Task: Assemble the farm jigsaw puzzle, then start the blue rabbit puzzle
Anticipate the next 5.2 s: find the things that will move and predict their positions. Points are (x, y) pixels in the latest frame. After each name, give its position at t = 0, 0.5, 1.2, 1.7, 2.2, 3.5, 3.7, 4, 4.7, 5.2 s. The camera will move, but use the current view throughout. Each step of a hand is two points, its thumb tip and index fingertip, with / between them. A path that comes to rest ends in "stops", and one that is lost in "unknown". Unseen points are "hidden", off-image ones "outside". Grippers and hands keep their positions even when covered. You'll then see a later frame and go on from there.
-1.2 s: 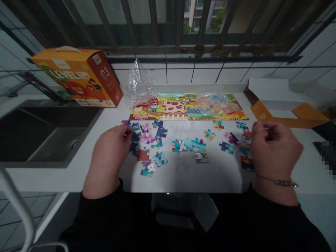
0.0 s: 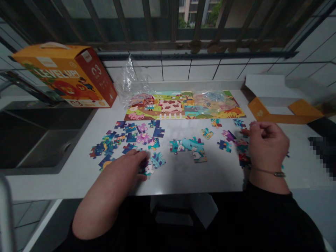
teal and purple rabbit puzzle piece: (149, 169) (157, 174) (187, 153) (188, 153) (188, 152) (187, 148) stops
yellow and teal striped puzzle piece: (207, 133) (207, 133) (207, 133) (207, 133) (207, 133) (207, 133) (207, 133) (220, 131) (216, 134) (217, 136)
left hand: (139, 174)/(146, 165) (152, 172)/(157, 170) (183, 155)/(183, 151) (185, 156)/(185, 150) (186, 156)/(185, 151) (185, 155)/(187, 148) (183, 152)/(182, 147) (172, 145)/(171, 144) (183, 158)/(189, 153) (182, 158)/(189, 153)
right hand: (253, 126)/(252, 128) (246, 126)/(244, 128) (197, 154)/(197, 155) (199, 157)/(196, 156) (199, 156)/(196, 156) (215, 138)/(211, 139) (221, 134)/(221, 131) (218, 138)/(219, 130) (214, 139)/(213, 130) (212, 140)/(211, 137)

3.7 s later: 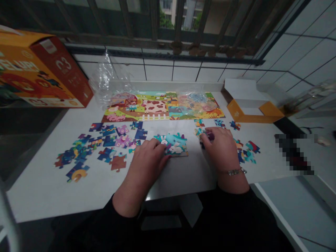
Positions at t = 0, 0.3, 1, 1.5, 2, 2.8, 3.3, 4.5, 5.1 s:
yellow and teal striped puzzle piece: (199, 132) (199, 133) (196, 136) (197, 138) (190, 142) (192, 146) (192, 150) stops
teal puzzle piece with orange plant: (199, 122) (199, 122) (199, 122) (199, 122) (199, 122) (199, 122) (199, 122) (204, 126) (194, 132)
left hand: (166, 155)/(166, 149) (155, 149)/(154, 148) (166, 161)/(173, 155) (165, 162)/(172, 155) (165, 161)/(172, 155) (166, 162)/(172, 155) (166, 162)/(172, 156) (155, 150)/(160, 146) (134, 145)/(140, 143)
right hand: (203, 135)/(203, 132) (200, 139)/(201, 131) (197, 140)/(196, 131) (194, 141)/(193, 138) (191, 142)/(192, 147) (190, 147)/(187, 143) (201, 135)/(199, 138) (203, 129)/(205, 126) (222, 128)/(217, 121)

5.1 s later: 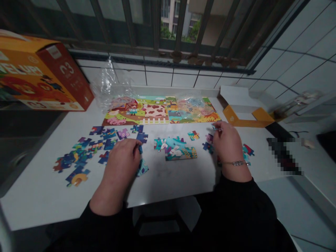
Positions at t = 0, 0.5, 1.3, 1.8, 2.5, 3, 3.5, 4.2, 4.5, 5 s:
teal and pink puzzle piece: (142, 150) (142, 150) (142, 150) (142, 150) (139, 155) (143, 156) (159, 156) stops
left hand: (136, 148)/(141, 146) (136, 147)/(138, 147) (101, 147)/(102, 143) (88, 151)/(91, 150) (145, 156)/(139, 155) (142, 161)/(142, 153) (159, 164)/(162, 153) (159, 162)/(164, 152) (159, 162)/(162, 151) (157, 162)/(158, 152)
right hand: (220, 132)/(214, 125) (243, 142)/(241, 140) (199, 135)/(197, 133) (198, 136)/(197, 135) (200, 134)/(199, 134) (198, 134)/(197, 135) (188, 141)/(186, 141) (168, 162)/(164, 156) (166, 161)/(165, 157) (165, 159)/(164, 152)

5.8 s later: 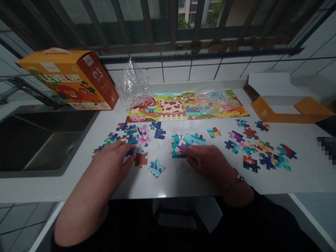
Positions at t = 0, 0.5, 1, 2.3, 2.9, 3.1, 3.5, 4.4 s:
teal puzzle piece with orange plant: (214, 132) (214, 132) (211, 130) (179, 151) (173, 149) (173, 150) stops
left hand: (132, 154)/(134, 150) (167, 163)/(165, 157) (167, 154)/(168, 149) (177, 157)/(179, 147) (172, 151)/(165, 148) (174, 153)/(172, 146) (176, 157)/(176, 149) (177, 156)/(178, 150)
right hand: (189, 156)/(184, 154) (210, 136)/(216, 128) (212, 136)/(215, 130) (188, 147)/(185, 143) (185, 153)/(182, 152) (184, 155)/(181, 154) (184, 156)/(179, 155) (188, 153)/(179, 151)

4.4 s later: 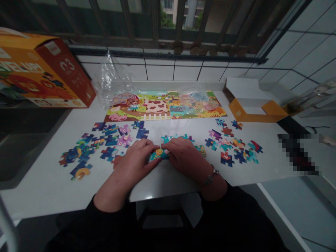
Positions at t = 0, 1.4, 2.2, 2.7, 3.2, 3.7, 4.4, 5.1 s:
light blue leaf-pattern corner puzzle piece: hidden (139, 170) (142, 156) (148, 175) (143, 176) stops
brown puzzle piece: (117, 161) (117, 161) (117, 161) (117, 161) (120, 161) (122, 161) (133, 157) (132, 158)
left hand: (160, 157)/(161, 151) (132, 172)/(129, 165) (141, 163)/(143, 152) (142, 180)/(146, 173) (137, 183)/(141, 168) (124, 167)/(122, 165) (137, 156)/(139, 154) (135, 154)/(133, 158)
right hand: (171, 153)/(163, 151) (174, 149)/(169, 151) (172, 150)/(169, 154) stops

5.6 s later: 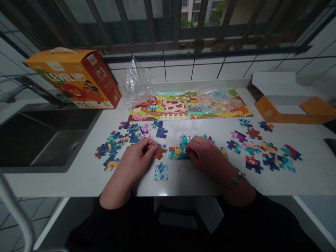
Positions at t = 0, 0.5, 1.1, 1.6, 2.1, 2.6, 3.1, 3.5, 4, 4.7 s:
brown puzzle piece: (159, 151) (172, 153) (184, 149) (271, 136) (271, 137) (271, 139) stops
blue leaf-pattern puzzle piece: (245, 122) (245, 122) (245, 122) (245, 122) (248, 120) (244, 116) (169, 153) (168, 154) stops
left hand: (156, 147)/(156, 150) (169, 151)/(171, 144) (176, 149)/(173, 146) (176, 151)/(174, 152) (173, 148)/(171, 151) (175, 150)/(174, 152) (172, 157)/(172, 145) (169, 158)/(171, 151) (167, 160)/(171, 155) (166, 160)/(168, 156)
right hand: (193, 151)/(188, 154) (182, 157)/(179, 152) (184, 154)/(183, 150) (280, 135)/(280, 135) (246, 124)/(259, 119) (242, 123)/(252, 112) (177, 160)/(171, 143) (178, 156)/(175, 152) (178, 156)/(173, 155) (176, 157)/(173, 155)

